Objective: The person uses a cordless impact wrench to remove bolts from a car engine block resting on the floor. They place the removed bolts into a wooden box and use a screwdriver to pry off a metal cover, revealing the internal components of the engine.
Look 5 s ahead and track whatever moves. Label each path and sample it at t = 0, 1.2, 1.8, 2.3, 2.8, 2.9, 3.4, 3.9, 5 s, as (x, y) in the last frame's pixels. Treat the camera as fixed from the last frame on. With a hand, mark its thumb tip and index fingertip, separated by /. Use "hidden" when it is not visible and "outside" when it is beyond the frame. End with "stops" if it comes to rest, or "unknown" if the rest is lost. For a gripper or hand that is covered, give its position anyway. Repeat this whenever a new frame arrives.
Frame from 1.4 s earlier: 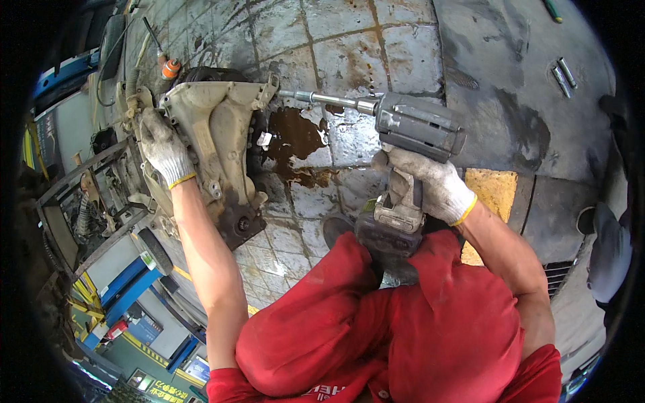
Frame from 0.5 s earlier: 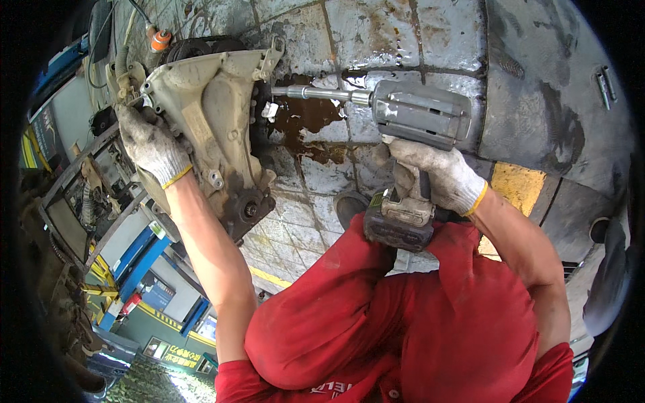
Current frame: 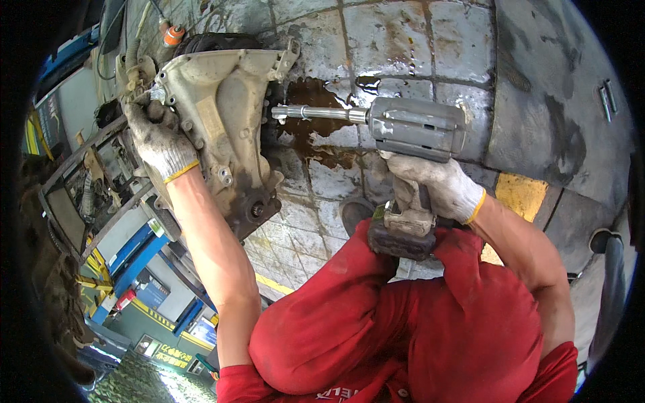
grey cordless impact wrench: (409, 143) (384, 105) (384, 104) (381, 107) (380, 101) (383, 102) (389, 96) (384, 92) (389, 94)
left hand: (128, 105)/(145, 98) (127, 104)/(147, 92) (129, 104)/(147, 97) (130, 100)/(148, 100) (129, 100)/(143, 96) (129, 101)/(143, 95) (139, 124)/(159, 112) (272, 90)/(278, 96) (276, 86)/(286, 92)
right hand: (395, 164)/(386, 162) (362, 106)/(354, 111) (365, 103)/(355, 110) (355, 119)/(349, 133) (355, 111)/(354, 124) (359, 107)/(356, 118) (367, 102)/(358, 105) (368, 95)/(359, 102) (373, 97)/(365, 105)

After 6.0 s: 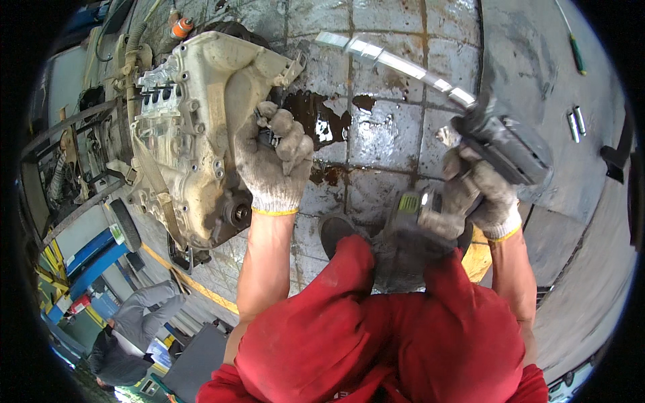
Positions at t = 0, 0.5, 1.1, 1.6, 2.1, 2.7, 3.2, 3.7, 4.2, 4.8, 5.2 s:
grey cordless impact wrench: (494, 149) (538, 20) (506, 39) hidden hidden (559, 14) (559, 20) (552, 19) (559, 7) hidden hidden
handful of dark bolts: (268, 137) (286, 9) hidden hidden hidden hidden outside outside outside stops
left hand: (248, 117)/(263, 112) (264, 38)/(298, 37) unknown
right hand: (480, 168)/(462, 137) (502, 6)/outside (482, 23)/(484, 14) unknown

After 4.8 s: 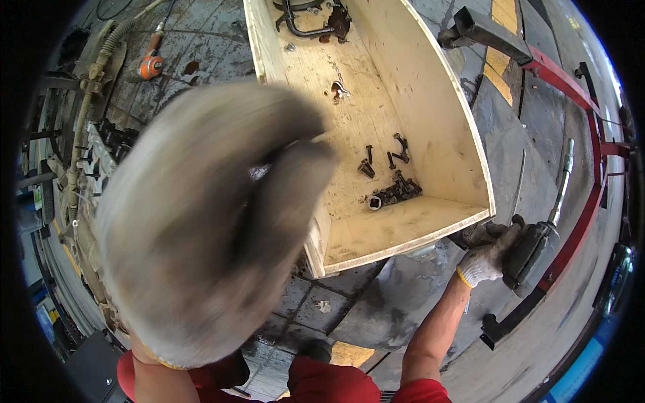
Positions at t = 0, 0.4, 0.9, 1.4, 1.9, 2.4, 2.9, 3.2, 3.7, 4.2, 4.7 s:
left hand: (266, 196)/(245, 140) (224, 270)/(216, 246) (226, 261)/(216, 231) (224, 256)/(216, 233) (229, 263)/(220, 235) (235, 262)/(223, 238) (232, 264)/(227, 242) (234, 268)/(231, 247) (286, 315)/(273, 295) (330, 352)/(331, 342) (325, 353)/(325, 340)

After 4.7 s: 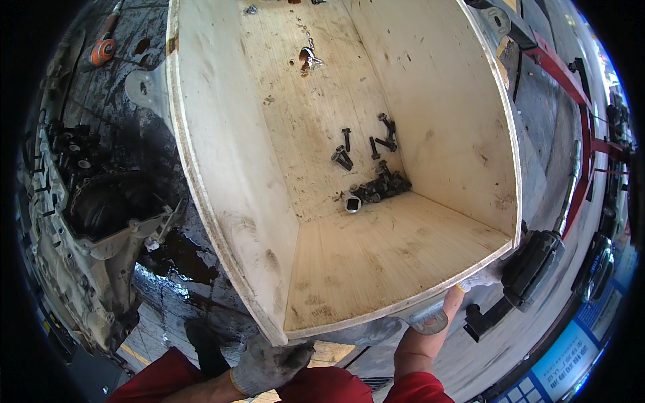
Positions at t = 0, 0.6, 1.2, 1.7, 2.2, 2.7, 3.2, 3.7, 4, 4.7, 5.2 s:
grey cordless impact wrench: (531, 267) (532, 268) (532, 267) (532, 266) (531, 264) (536, 251) (507, 199) (407, 364) (342, 369) (250, 358) (240, 344)
left hand: (306, 355)/(306, 342) (306, 357)/(308, 350) (308, 359)/(308, 346) (306, 360)/(302, 350) (306, 363)/(307, 356) (298, 370)/(293, 360) (209, 373)/(205, 367) (219, 370)/(219, 363) (244, 381)/(245, 363) (178, 324)/(198, 321) (170, 317)/(184, 308)
right hand: (514, 237)/(516, 235) (518, 237)/(520, 230) (520, 238)/(521, 230) (520, 231)/(521, 225) (524, 232)/(524, 221) (517, 224)/(524, 218) (505, 198)/(509, 191) (311, 301)/(312, 283) (236, 338)/(232, 326) (240, 372)/(234, 360) (226, 362)/(222, 350)

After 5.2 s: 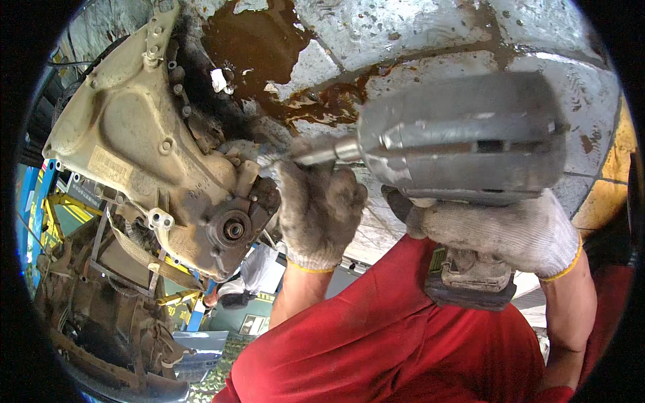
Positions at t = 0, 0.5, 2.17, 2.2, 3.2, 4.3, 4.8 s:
grey cordless impact wrench: (459, 156) (406, 133) (370, 133) (365, 131) (476, 183) (399, 156) (395, 160)
left hand: (271, 165)/(308, 134) (239, 146)/(263, 105) (211, 167)/(225, 128) (210, 166)/(222, 127) (258, 179)/(271, 170) (244, 164)/(266, 148) (244, 163)/(268, 158)
right hand: (427, 228)/(412, 193) (363, 204)/(374, 199) (352, 222)/(324, 186) (349, 221)/(324, 182) (455, 249)/(437, 224) (379, 228)/(364, 187) (386, 237)/(362, 218)

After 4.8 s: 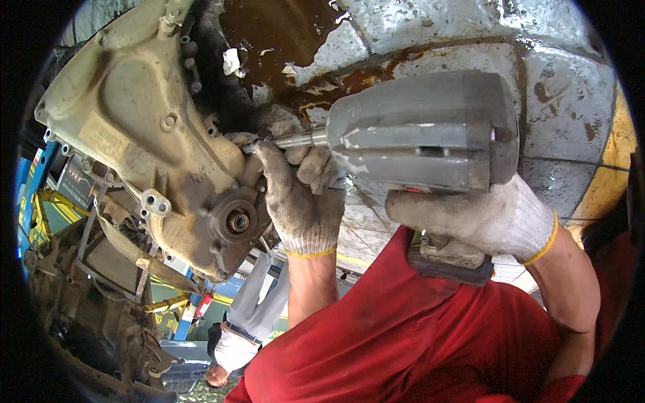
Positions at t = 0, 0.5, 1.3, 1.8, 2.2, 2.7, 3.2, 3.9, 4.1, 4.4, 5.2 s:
grey cordless impact wrench: (423, 143) (431, 136) (432, 116) (476, 113) (478, 157) (418, 141) (430, 139) (425, 217) (423, 220) (418, 203) (435, 181)
left hand: (257, 144)/(284, 140) (264, 155)/(294, 146) (259, 153)/(264, 173) (259, 161)/(283, 169) (283, 172)/(298, 178) (288, 185)/(300, 168) (268, 172)/(292, 151) (285, 262)/(307, 258) (312, 268)/(332, 263) (304, 266)/(320, 252) (265, 182)/(288, 190)
right hand: (412, 225)/(389, 203) (415, 216)/(394, 184) (411, 199)/(405, 185) (458, 188)/(442, 160) (461, 237)/(451, 196) (416, 232)/(407, 209) (409, 219)/(398, 201) (386, 250)/(382, 250) (392, 249)/(391, 248) (385, 245)/(385, 239) (410, 216)/(396, 199)

